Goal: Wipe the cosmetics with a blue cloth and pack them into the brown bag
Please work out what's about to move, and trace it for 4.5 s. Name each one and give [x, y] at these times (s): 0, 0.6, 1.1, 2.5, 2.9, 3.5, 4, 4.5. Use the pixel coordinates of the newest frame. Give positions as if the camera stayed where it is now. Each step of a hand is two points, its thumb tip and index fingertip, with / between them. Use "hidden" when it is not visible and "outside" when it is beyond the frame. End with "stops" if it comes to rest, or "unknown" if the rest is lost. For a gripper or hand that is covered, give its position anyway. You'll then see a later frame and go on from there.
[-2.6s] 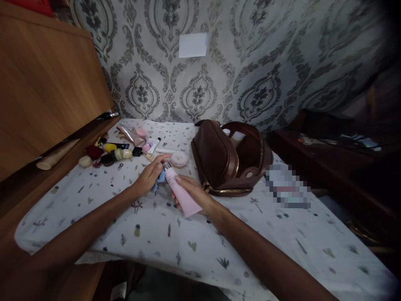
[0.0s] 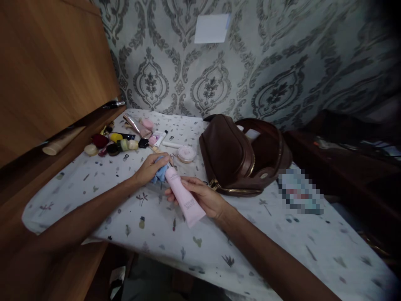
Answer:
pink tube with silver cap: [184, 196] [180, 193] [176, 191] [182, 188] [180, 186] [179, 186] [187, 174] [250, 170]
blue cloth: [160, 175] [160, 176] [162, 172] [170, 181] [165, 183] [183, 177] [170, 184] [195, 166]
left hand: [170, 157]/[168, 167] [172, 154]/[167, 165] [165, 150]/[179, 164] [183, 189]/[191, 170] [181, 173]/[188, 175] [184, 168]/[189, 161] [175, 194]/[172, 190] [214, 165]/[202, 170]
right hand: [179, 181]/[170, 182] [178, 185]/[171, 178] [174, 189]/[173, 176] [194, 164]/[192, 165] [195, 165]/[197, 164] [199, 162]/[194, 159] [205, 157]/[203, 162] [312, 166]/[299, 144]

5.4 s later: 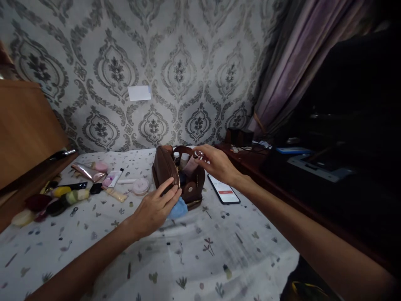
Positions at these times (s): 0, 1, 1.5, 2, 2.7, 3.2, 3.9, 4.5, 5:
blue cloth: [178, 209] [178, 207] [177, 210] [177, 209] [176, 210] [174, 209] [111, 195] [103, 191] [100, 184]
shiny rose-gold tube: [88, 173] [88, 173] [88, 173] [88, 173] [88, 173] [88, 173] [88, 173] [88, 173] [97, 175]
left hand: [165, 201]/[182, 191] [165, 200]/[181, 190] [166, 201]/[181, 191] [166, 202]/[180, 191] [166, 202]/[180, 191] [164, 203]/[177, 192] [105, 198]/[116, 188] [95, 189]/[102, 178] unknown
right hand: [196, 159]/[190, 153] [189, 159]/[187, 153] [188, 158]/[185, 151] [188, 155]/[186, 151] [187, 155]/[189, 149] [185, 147]/[189, 144] [115, 210]/[122, 220] [120, 212]/[126, 222] [121, 217]/[126, 224]

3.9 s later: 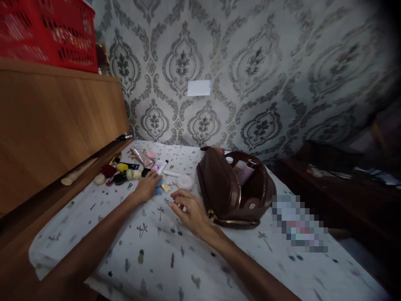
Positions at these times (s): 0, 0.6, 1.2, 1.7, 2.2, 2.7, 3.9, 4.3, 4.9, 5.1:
blue cloth: [159, 183] [153, 177] [153, 171] [153, 165] [167, 191] [158, 201] [162, 190] [162, 194] [158, 198] [158, 200]
shiny rose-gold tube: [140, 157] [140, 157] [149, 161] [158, 166] [180, 201] [178, 217] [182, 211] [186, 212] [182, 212] [179, 215]
left hand: [154, 184]/[163, 177] [147, 174]/[154, 166] unknown
right hand: [171, 201]/[174, 212] [170, 203]/[173, 215] [169, 207]/[173, 217] [171, 202]/[170, 207] [182, 188]/[177, 190] [173, 202]/[163, 213] [178, 191]/[170, 200] [180, 191]/[173, 202] [179, 194]/[172, 202] [176, 195]/[169, 202]

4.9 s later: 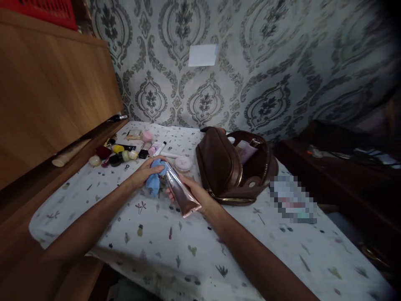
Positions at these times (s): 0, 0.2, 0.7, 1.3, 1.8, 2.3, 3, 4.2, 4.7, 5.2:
blue cloth: [155, 178] [155, 180] [156, 178] [156, 178] [155, 179] [158, 176] [162, 161] [164, 163] [170, 170] [166, 174]
shiny rose-gold tube: [180, 191] [177, 194] [178, 189] [176, 196] [173, 198] [177, 184] [175, 187] [176, 187] [161, 190] [163, 189]
left hand: [166, 168]/[167, 163] [165, 167]/[165, 164] [163, 167]/[164, 162] [163, 167]/[164, 164] [164, 166]/[170, 164] [162, 155]/[162, 160] [160, 160]/[163, 149] [167, 162]/[168, 163] [172, 170]/[175, 171] [169, 177]/[169, 176]
right hand: [177, 173]/[169, 181] [174, 174]/[166, 182] [171, 185]/[169, 180] [171, 183]/[167, 181] [170, 181]/[166, 185] [171, 180]/[172, 176] [170, 180]/[167, 179] [172, 175]/[169, 178] [175, 173]/[176, 176] [181, 169]/[183, 172]

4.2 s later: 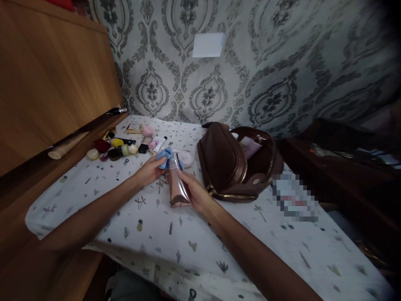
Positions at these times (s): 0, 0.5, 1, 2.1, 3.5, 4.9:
blue cloth: [165, 158] [171, 165] [166, 169] hidden [173, 177] [161, 171]
shiny rose-gold tube: [177, 182] [162, 185] [164, 184] [166, 171] [180, 178] [172, 172]
left hand: [168, 157]/[170, 158] [174, 165]/[176, 167] [170, 172]/[169, 172] unknown
right hand: [174, 170]/[170, 173] [177, 168]/[177, 171] [183, 164]/[184, 168] [187, 163]/[188, 165] [183, 170]/[183, 175] [180, 175]/[181, 168]

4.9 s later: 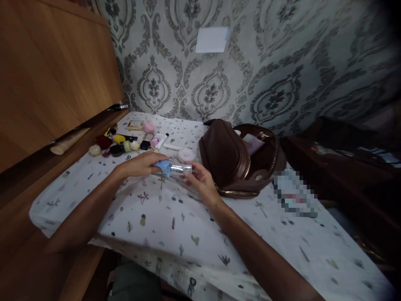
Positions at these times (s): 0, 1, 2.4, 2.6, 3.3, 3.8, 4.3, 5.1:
blue cloth: [164, 167] [157, 148] [224, 180] [225, 181] [223, 183] stops
shiny rose-gold tube: [175, 168] [183, 156] [257, 143] [253, 145] stops
left hand: [162, 168]/[168, 169] [166, 152]/[166, 144] [208, 179]/[249, 170] [208, 179]/[249, 169] [205, 182]/[244, 170] stops
right hand: [184, 170]/[184, 164] [202, 161]/[203, 158] [272, 136]/[281, 136] [264, 140]/[272, 139] [270, 135]/[269, 135] [270, 136]/[269, 136] [273, 137]/[265, 145] [269, 135]/[266, 134]

